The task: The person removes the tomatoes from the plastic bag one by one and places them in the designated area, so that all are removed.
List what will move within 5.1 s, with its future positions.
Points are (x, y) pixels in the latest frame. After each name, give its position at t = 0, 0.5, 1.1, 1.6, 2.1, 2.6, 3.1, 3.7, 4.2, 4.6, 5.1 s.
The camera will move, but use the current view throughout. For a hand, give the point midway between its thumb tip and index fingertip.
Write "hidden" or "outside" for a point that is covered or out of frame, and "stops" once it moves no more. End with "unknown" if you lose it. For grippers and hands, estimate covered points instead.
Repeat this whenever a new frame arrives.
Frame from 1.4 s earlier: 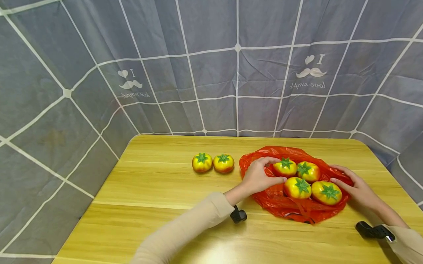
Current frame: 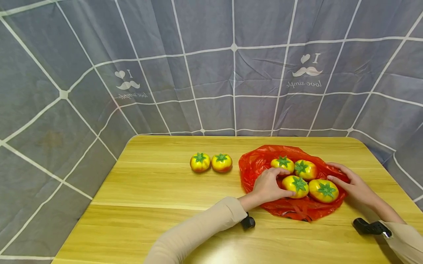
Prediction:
yellow-red tomato with green top: (295, 187) (295, 187) (295, 187) (295, 187) (293, 186) (292, 183) (289, 178) (284, 174) (275, 170) (266, 168) (255, 165)
left hand: (292, 184) (294, 186) (293, 187) (293, 187) (290, 185) (290, 182) (286, 178) (281, 174) (271, 171) (264, 168) (252, 165)

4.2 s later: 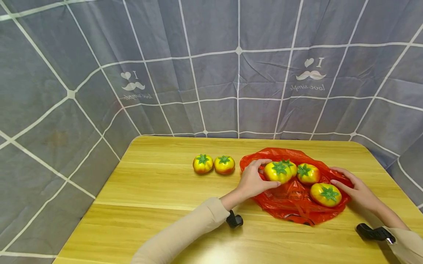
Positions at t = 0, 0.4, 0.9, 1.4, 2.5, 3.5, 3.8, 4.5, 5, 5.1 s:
yellow-red tomato with green top: (278, 172) (270, 171) (258, 167) (248, 166) (209, 154) (188, 162) (183, 164) stops
left hand: (274, 173) (267, 170) (255, 167) (245, 167) (207, 155) (184, 162) (179, 164) (173, 166) stops

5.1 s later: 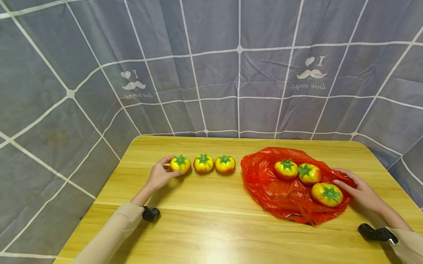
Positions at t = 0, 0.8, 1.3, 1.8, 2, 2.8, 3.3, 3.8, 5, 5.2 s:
left hand: (175, 164) (176, 162) (176, 163) (174, 161) (173, 158) (182, 157) (194, 157) (211, 158) (249, 156) (255, 156)

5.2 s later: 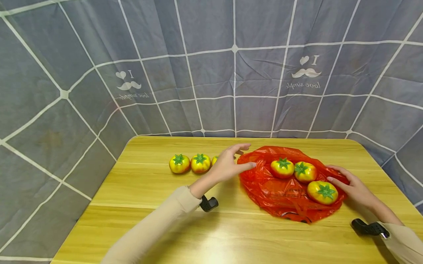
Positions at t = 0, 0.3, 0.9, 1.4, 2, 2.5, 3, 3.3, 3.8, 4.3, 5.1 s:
left hand: (251, 155) (262, 155) (276, 155) (279, 159) (281, 162) (279, 164) (280, 166) (279, 167) (280, 170) stops

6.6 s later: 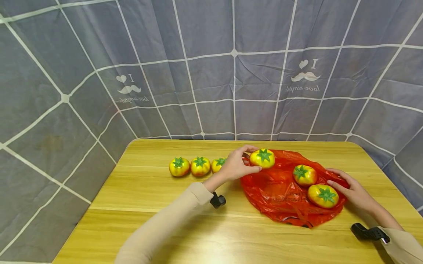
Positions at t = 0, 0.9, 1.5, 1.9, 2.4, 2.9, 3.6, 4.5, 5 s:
yellow-red tomato with green top: (262, 158) (230, 153) (214, 155) (214, 162) (216, 170) (220, 178) (220, 183) stops
left hand: (258, 160) (226, 154) (211, 156) (211, 163) (213, 171) (216, 179) (217, 184) stops

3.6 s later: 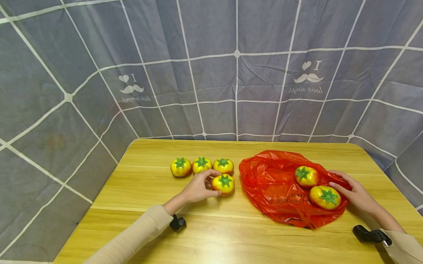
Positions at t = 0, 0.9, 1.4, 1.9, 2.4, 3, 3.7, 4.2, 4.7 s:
left hand: (219, 184) (218, 184) (216, 183) (215, 183) (214, 179) (221, 170) (242, 170) (259, 173) (274, 176)

